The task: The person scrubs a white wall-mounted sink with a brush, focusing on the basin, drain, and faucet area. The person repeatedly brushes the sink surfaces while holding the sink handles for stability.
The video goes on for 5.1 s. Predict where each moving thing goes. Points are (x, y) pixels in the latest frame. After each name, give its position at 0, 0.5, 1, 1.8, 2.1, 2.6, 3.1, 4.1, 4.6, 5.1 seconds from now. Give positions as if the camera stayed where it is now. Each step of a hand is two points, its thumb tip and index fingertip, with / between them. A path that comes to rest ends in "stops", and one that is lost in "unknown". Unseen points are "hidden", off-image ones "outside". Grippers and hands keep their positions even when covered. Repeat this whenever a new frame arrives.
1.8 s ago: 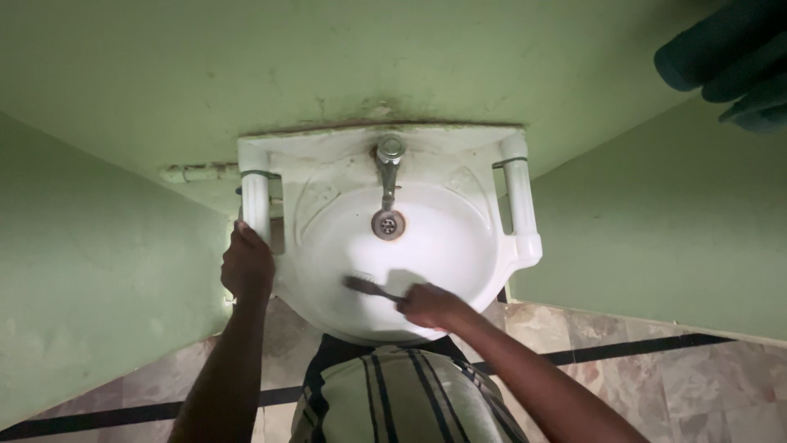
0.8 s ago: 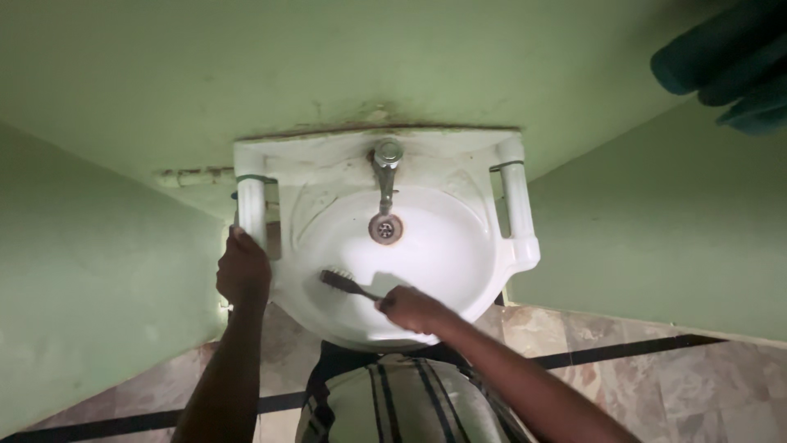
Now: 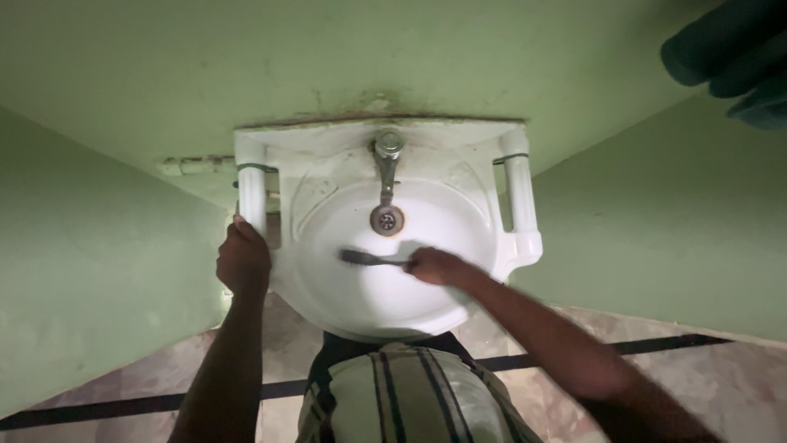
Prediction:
dark long-handled scrub brush: (374, 261) (397, 224) (365, 217) (372, 272) (399, 224) (421, 238) (445, 232) (363, 240) (398, 237) (404, 260)
right hand: (400, 268)/(410, 269) (419, 234)/(434, 237) (392, 220)/(401, 220) (401, 267)/(429, 271) (421, 223)/(436, 224) (445, 237)/(463, 234) (466, 219)/(484, 209) (386, 241)/(404, 250) (417, 238)/(438, 245) (426, 252)/(453, 257)

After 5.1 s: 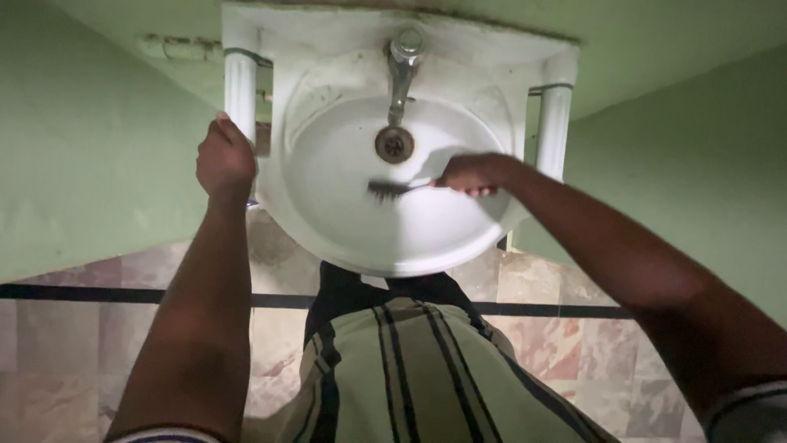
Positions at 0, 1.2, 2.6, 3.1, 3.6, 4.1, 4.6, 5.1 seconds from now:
dark long-handled scrub brush: (405, 190) (391, 161) (438, 197) (422, 210) (338, 173) (437, 179) (361, 198) (460, 141)
right hand: (430, 184)/(460, 194) (409, 170)/(426, 181) (466, 190)/(494, 199) (451, 204)/(489, 207) (363, 190)/(386, 216) (462, 181)/(490, 195) (393, 204)/(420, 222) (482, 148)/(511, 145)

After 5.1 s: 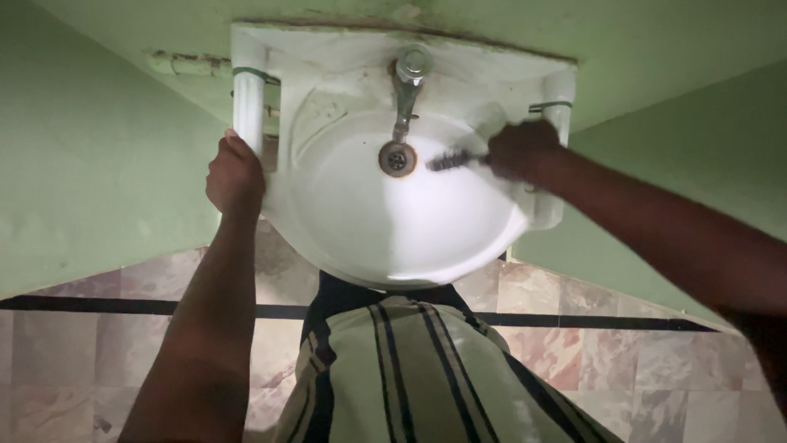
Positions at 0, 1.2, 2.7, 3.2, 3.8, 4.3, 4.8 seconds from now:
dark long-handled scrub brush: (464, 159) (495, 135) (421, 179) (338, 130) (327, 149) (337, 131) (356, 92)
right hand: (485, 165)/(513, 163) (540, 133)/(550, 144) (456, 188)/(475, 200) (377, 156)/(391, 176) (370, 174)/(382, 186) (370, 171)/(378, 177) (381, 145)/(387, 156)

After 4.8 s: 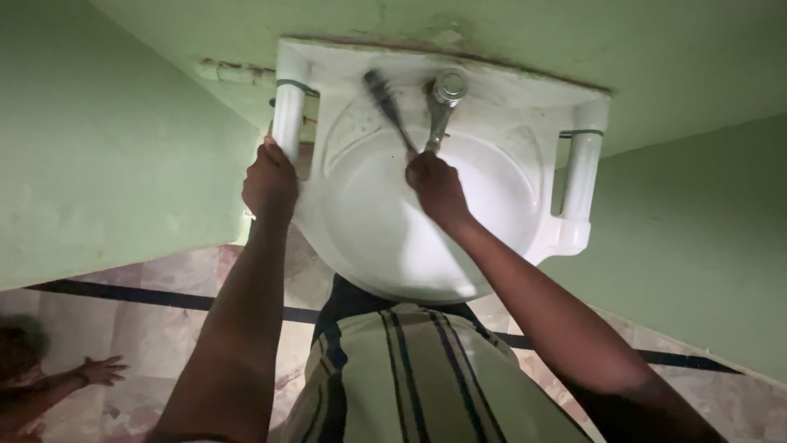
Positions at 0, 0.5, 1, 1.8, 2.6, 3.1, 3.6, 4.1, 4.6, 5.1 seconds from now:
dark long-handled scrub brush: (392, 112) (393, 117) (367, 143) (370, 192) (428, 249) (437, 243) (487, 216) (370, 203) (377, 180) (402, 134)
left hand: (272, 141)/(276, 151) (272, 141)/(270, 142) (272, 139)/(271, 138) (273, 142)/(269, 136) (272, 144)/(270, 140) (271, 142)/(263, 137) (273, 144)/(268, 138) (272, 144)/(271, 142) stops
right hand: (412, 164)/(416, 174) (413, 165)/(412, 165) (401, 188)/(393, 180) (410, 216)/(412, 223) (458, 257)/(478, 277) (467, 248)/(482, 264) (516, 232)/(514, 231) (392, 223)/(408, 248) (410, 195)/(424, 217) (437, 180)/(436, 199)

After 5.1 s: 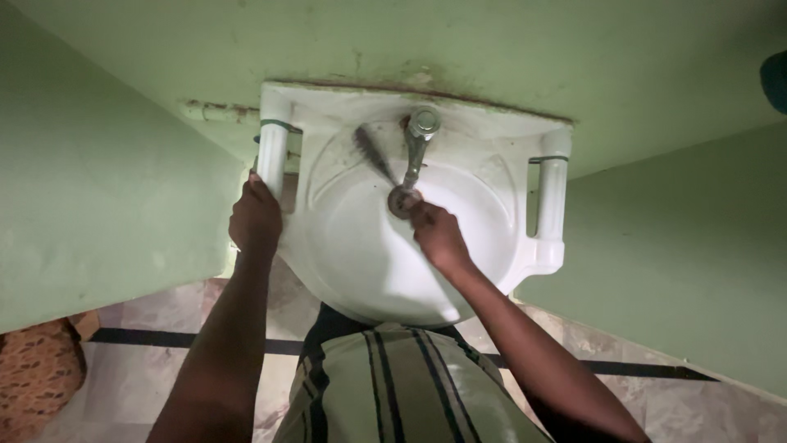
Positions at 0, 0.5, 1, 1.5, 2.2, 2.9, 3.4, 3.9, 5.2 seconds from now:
dark long-handled scrub brush: (381, 164) (366, 147) (352, 156) (339, 171) (360, 150) (358, 140) (354, 172) (373, 151) (438, 275)
right hand: (415, 205)/(416, 223) (396, 198)/(392, 185) (382, 185)/(388, 197) (376, 195)/(388, 207) (387, 175)/(399, 201) (392, 190)/(391, 181) (391, 200)/(392, 199) (406, 189)/(409, 195) (471, 273)/(491, 285)

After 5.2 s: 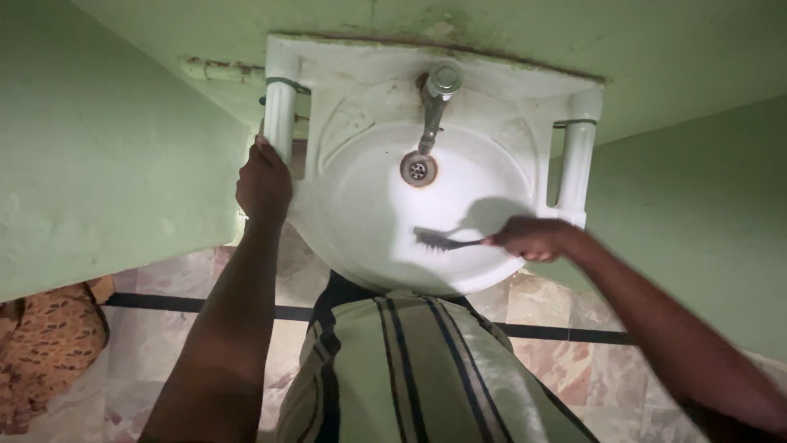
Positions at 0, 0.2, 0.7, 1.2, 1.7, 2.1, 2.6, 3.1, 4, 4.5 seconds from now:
dark long-handled scrub brush: (453, 244) (492, 224) (462, 234) (369, 212) (420, 245) (432, 243) (378, 219) (409, 231) (372, 215) (509, 208)
right hand: (487, 242)/(509, 255) (524, 225)/(550, 241) (489, 233)/(526, 243) (398, 226)/(425, 250) (450, 242)/(483, 260) (462, 241)/(494, 261) (409, 231)/(435, 254) (437, 237)/(465, 256) (404, 230)/(427, 255) (541, 226)/(556, 236)

